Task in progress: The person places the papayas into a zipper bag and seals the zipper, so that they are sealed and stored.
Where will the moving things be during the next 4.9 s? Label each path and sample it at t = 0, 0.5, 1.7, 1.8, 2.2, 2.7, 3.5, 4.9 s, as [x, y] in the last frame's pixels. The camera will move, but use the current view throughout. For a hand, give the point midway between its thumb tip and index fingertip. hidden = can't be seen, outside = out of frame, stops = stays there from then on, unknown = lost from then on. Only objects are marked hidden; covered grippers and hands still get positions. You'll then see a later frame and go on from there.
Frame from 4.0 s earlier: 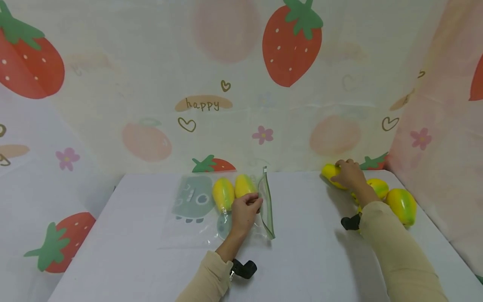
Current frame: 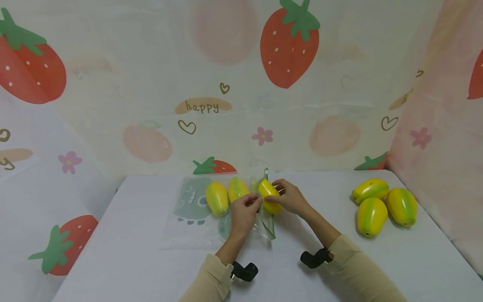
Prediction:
yellow-green papaya: [217, 198] [217, 198] [212, 199] [209, 199] [205, 200] stops
yellow-green papaya: [239, 190] [239, 190] [234, 192] [231, 193] [227, 192] stops
yellow-green papaya: [270, 196] [269, 197] [258, 193] [253, 191] [248, 190] stops
right hand: [264, 188] [265, 190] [263, 194] [261, 194] [260, 195] [276, 192] [302, 189] [357, 196]

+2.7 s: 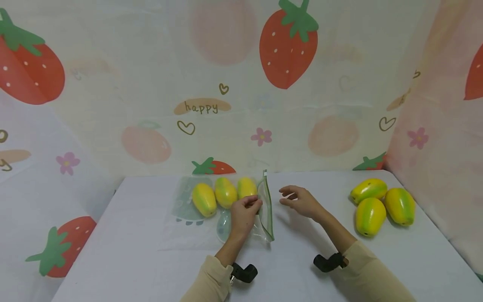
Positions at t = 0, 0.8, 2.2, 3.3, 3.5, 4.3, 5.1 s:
yellow-green papaya: [371, 216] [371, 216] [371, 216] [376, 222] [376, 222] [368, 217] [339, 208]
right hand: [275, 193] [301, 189] [356, 196] [364, 206] [365, 208] [358, 203] [332, 194]

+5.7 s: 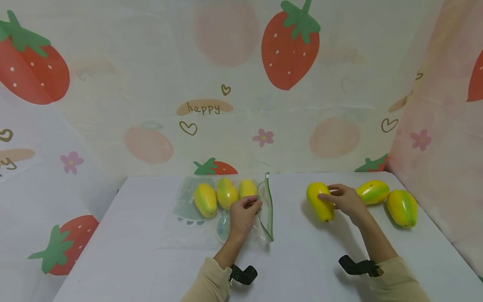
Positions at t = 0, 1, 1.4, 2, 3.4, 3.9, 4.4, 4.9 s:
yellow-green papaya: [205, 200] [205, 200] [205, 200] [205, 200] [194, 203] [193, 203] [187, 205] [184, 206]
yellow-green papaya: [227, 194] [227, 194] [227, 194] [227, 194] [215, 192] [212, 192] [208, 193] [205, 194]
yellow-green papaya: [248, 191] [248, 191] [248, 191] [248, 191] [237, 191] [235, 191] [230, 190] [228, 191]
yellow-green papaya: [321, 201] [294, 197] [285, 197] [274, 200] [260, 193] [258, 191] [253, 188] [249, 188]
right hand: [314, 188] [289, 184] [281, 185] [270, 188] [262, 189] stops

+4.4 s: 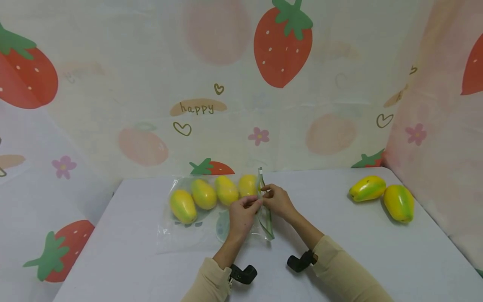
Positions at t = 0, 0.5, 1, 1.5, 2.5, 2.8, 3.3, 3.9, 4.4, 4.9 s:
right hand: [257, 192] [256, 191] [262, 188] [279, 182] [318, 176] [330, 177] [343, 178] [350, 182] [351, 184] [354, 185]

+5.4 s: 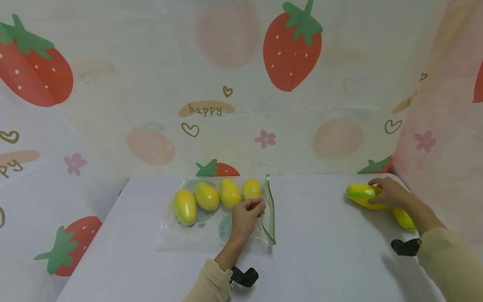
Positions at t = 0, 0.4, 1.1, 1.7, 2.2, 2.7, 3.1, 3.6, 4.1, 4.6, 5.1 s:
yellow-green papaya: [366, 196] [355, 197] [338, 200] [317, 204] [303, 207] [287, 215] [280, 218] [272, 222] [270, 223] [263, 224] [248, 228]
right hand: [356, 191] [345, 193] [329, 196] [311, 200] [298, 202] [282, 209] [272, 212] [265, 213] [273, 213] [269, 214] [265, 215]

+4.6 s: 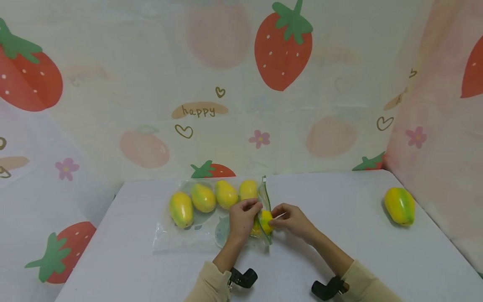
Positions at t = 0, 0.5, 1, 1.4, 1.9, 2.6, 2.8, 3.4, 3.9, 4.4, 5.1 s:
yellow-green papaya: [259, 224] [244, 228] stops
right hand: [265, 213] [261, 215] [282, 205] [305, 194] [330, 185] [359, 179] [367, 180] [387, 189] [391, 192] [390, 193] [387, 194]

